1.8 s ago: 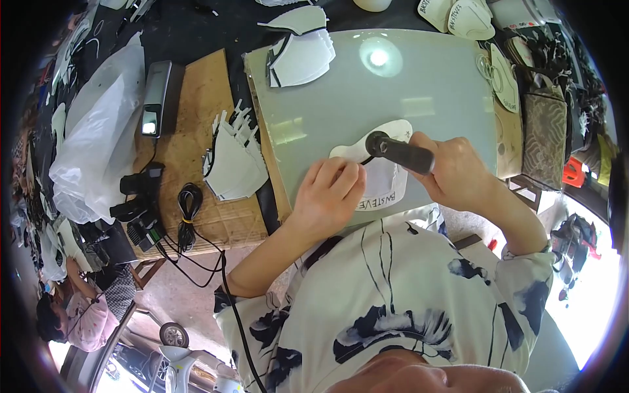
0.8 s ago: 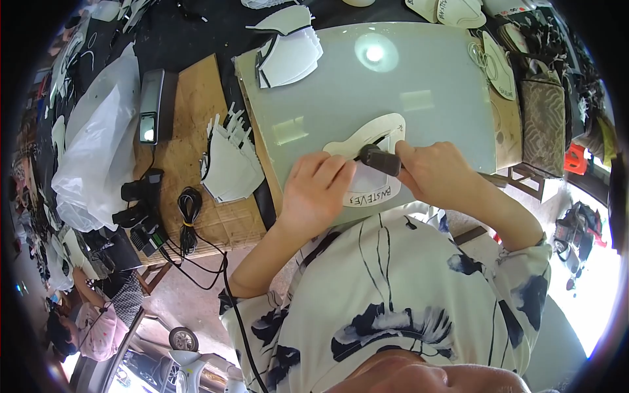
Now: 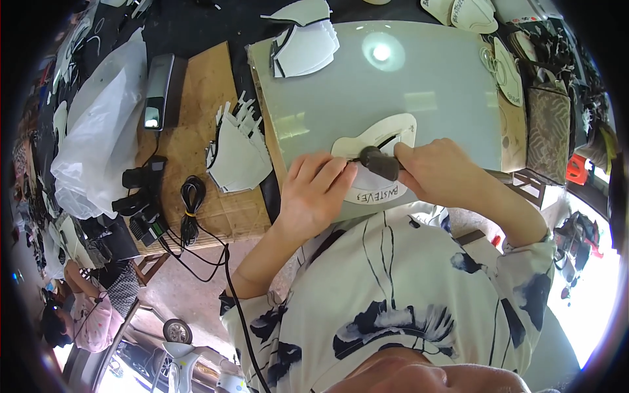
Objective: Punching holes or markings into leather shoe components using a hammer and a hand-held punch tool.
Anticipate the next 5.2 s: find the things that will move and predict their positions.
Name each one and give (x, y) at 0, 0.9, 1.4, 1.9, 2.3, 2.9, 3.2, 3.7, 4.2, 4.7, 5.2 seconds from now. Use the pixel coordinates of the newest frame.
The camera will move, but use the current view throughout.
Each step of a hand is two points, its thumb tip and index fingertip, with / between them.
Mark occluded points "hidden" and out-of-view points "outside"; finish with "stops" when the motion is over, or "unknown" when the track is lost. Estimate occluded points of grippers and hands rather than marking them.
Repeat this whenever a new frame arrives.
wooden-handled hammer: (388, 165) (382, 165) (382, 168) (391, 157) (378, 169) (365, 160) (360, 158) (394, 176) (392, 177) (393, 176) (397, 175)
cream template marked BNSTEVE: (378, 161) (375, 159) (375, 159) (372, 158) (371, 157) (369, 152) (369, 156) (372, 154) stops
white leather piece with black trim: (375, 169) (374, 167) (371, 167) (371, 166) (369, 163) (368, 157) stops
left hand: (345, 181)/(349, 169) (344, 180)/(344, 165) (344, 180)/(344, 165) (342, 178)/(343, 164) (340, 176)/(343, 162) (339, 174)/(331, 172) (337, 173)/(329, 169) (336, 162)/(335, 158) (328, 139)/(322, 138) (334, 147)/(327, 138) (338, 148)/(328, 140)
right hand: (391, 173)/(413, 164) (394, 176)/(401, 164) (386, 176)/(407, 166) (385, 168)/(406, 162) (383, 172)/(402, 162) (370, 174)/(396, 167) (364, 162)/(387, 156) (392, 185)/(411, 175) (388, 182)/(411, 174) (389, 180)/(410, 172) (394, 175)/(413, 165)

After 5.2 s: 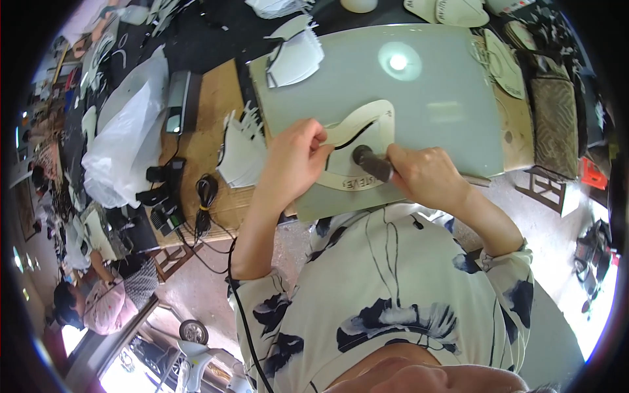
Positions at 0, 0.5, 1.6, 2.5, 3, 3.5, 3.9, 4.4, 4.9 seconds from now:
wooden-handled hammer: (381, 166) (395, 123) (447, 103) stops
cream template marked BNSTEVE: (358, 148) (359, 147) (356, 141) (356, 141) (356, 141) (356, 141) (356, 141) (356, 141) (369, 134)
white leather piece with black trim: (354, 155) (357, 154) (365, 146) (353, 151) (188, 189) (248, 156) stops
white leather piece with black trim: (293, 61) (293, 61) (293, 61) (293, 61) (293, 61) (293, 61) (288, 50) (350, 116) (367, 129)
left hand: (329, 145)/(321, 138) (328, 148)/(320, 142) (368, 131)/(360, 121) (381, 140)/(379, 122) (187, 185)/(174, 184) (278, 69)/(257, 66) (257, 30)/(268, 29) (339, 129)/(329, 101) (353, 140)/(349, 113)
right hand: (385, 170)/(403, 159) (395, 135)/(412, 129) (385, 170)/(392, 134) (387, 167)/(390, 132) (389, 159)/(394, 126) (385, 153)/(389, 121) (404, 125)/(400, 100) (381, 116)/(382, 99) (400, 169)/(397, 159)

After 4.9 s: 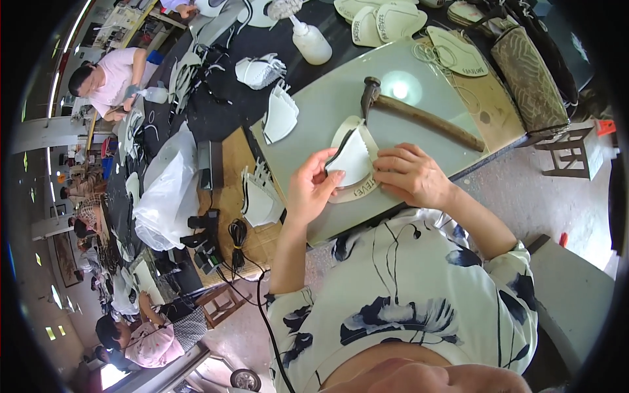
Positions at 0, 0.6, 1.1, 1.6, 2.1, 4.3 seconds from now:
left hand: (340, 172)/(333, 151) (347, 177)/(334, 158) (348, 177)/(333, 157) (348, 178)/(334, 156) (348, 176)/(330, 155) (374, 188)/(355, 149)
right hand: (388, 185)/(380, 178) (392, 186)/(381, 176) (393, 186)/(381, 176) (392, 184)/(375, 172) (392, 183)/(373, 172) (396, 170)/(385, 160)

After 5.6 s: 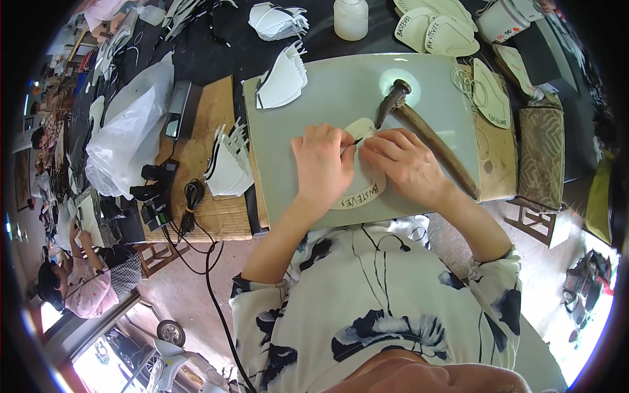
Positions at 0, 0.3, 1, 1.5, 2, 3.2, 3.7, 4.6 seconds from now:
wooden-handled hammer: (426, 133) (426, 133) (425, 114) (399, 146) (396, 150) (397, 139) stops
left hand: (349, 147)/(349, 144) (345, 164)/(353, 147) (348, 173)/(355, 153) (355, 173)/(357, 152) (353, 167)/(360, 150) (353, 165)/(354, 154) (360, 149)/(351, 145) (356, 165)/(361, 151)
right hand: (382, 166)/(369, 150) (386, 169)/(368, 150) (415, 128)/(413, 106) (389, 154)/(403, 146) (395, 157)/(408, 151) (394, 146)/(403, 140) (393, 152)/(407, 147) (396, 149)/(404, 142)

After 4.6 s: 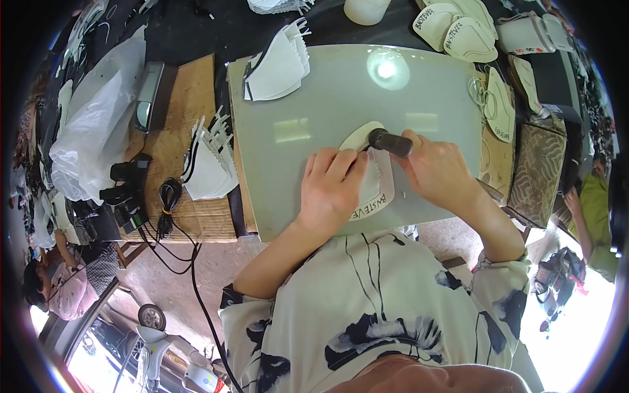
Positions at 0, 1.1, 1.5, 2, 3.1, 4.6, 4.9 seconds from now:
wooden-handled hammer: (400, 145) (395, 162) (398, 155) (391, 157) (392, 161) (400, 151) (398, 150)
left hand: (355, 170)/(363, 156) (351, 184)/(354, 163) (344, 178)/(351, 164) (351, 188)/(355, 169) (339, 191)/(344, 175) (346, 185)/(349, 177) (352, 165)/(346, 163)
right hand: (400, 155)/(410, 149) (394, 166)/(409, 158) (396, 167)/(408, 163) (390, 170)/(405, 164) (390, 173)/(400, 165) (392, 161)/(411, 162) (392, 162)/(411, 162)

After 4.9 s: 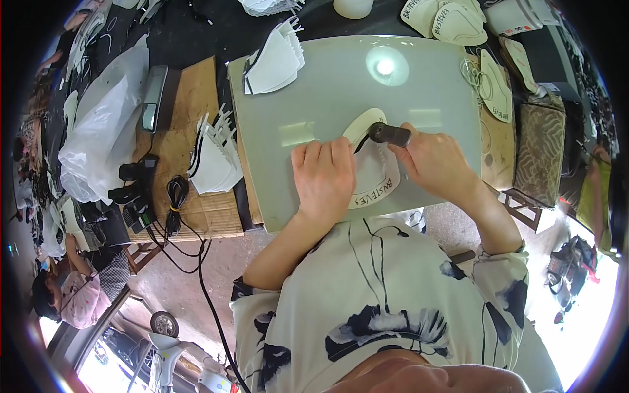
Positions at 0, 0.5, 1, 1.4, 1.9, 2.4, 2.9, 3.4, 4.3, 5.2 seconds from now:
wooden-handled hammer: (398, 136) (399, 136) (427, 112) (441, 123) stops
left hand: (353, 152)/(346, 149) (344, 160)/(342, 157) (346, 158)/(346, 159) (340, 158)/(341, 152) (346, 157)/(344, 156) (345, 158)/(342, 156) (349, 156)/(346, 154) stops
right hand: (392, 146)/(412, 146) (394, 147)/(411, 146) (418, 127)/(422, 110) (377, 181)/(363, 167) (381, 173)/(365, 160) (383, 175)/(364, 159) (384, 175)/(364, 156) (386, 177)/(366, 158) (386, 175)/(363, 156) (389, 172)/(365, 156)

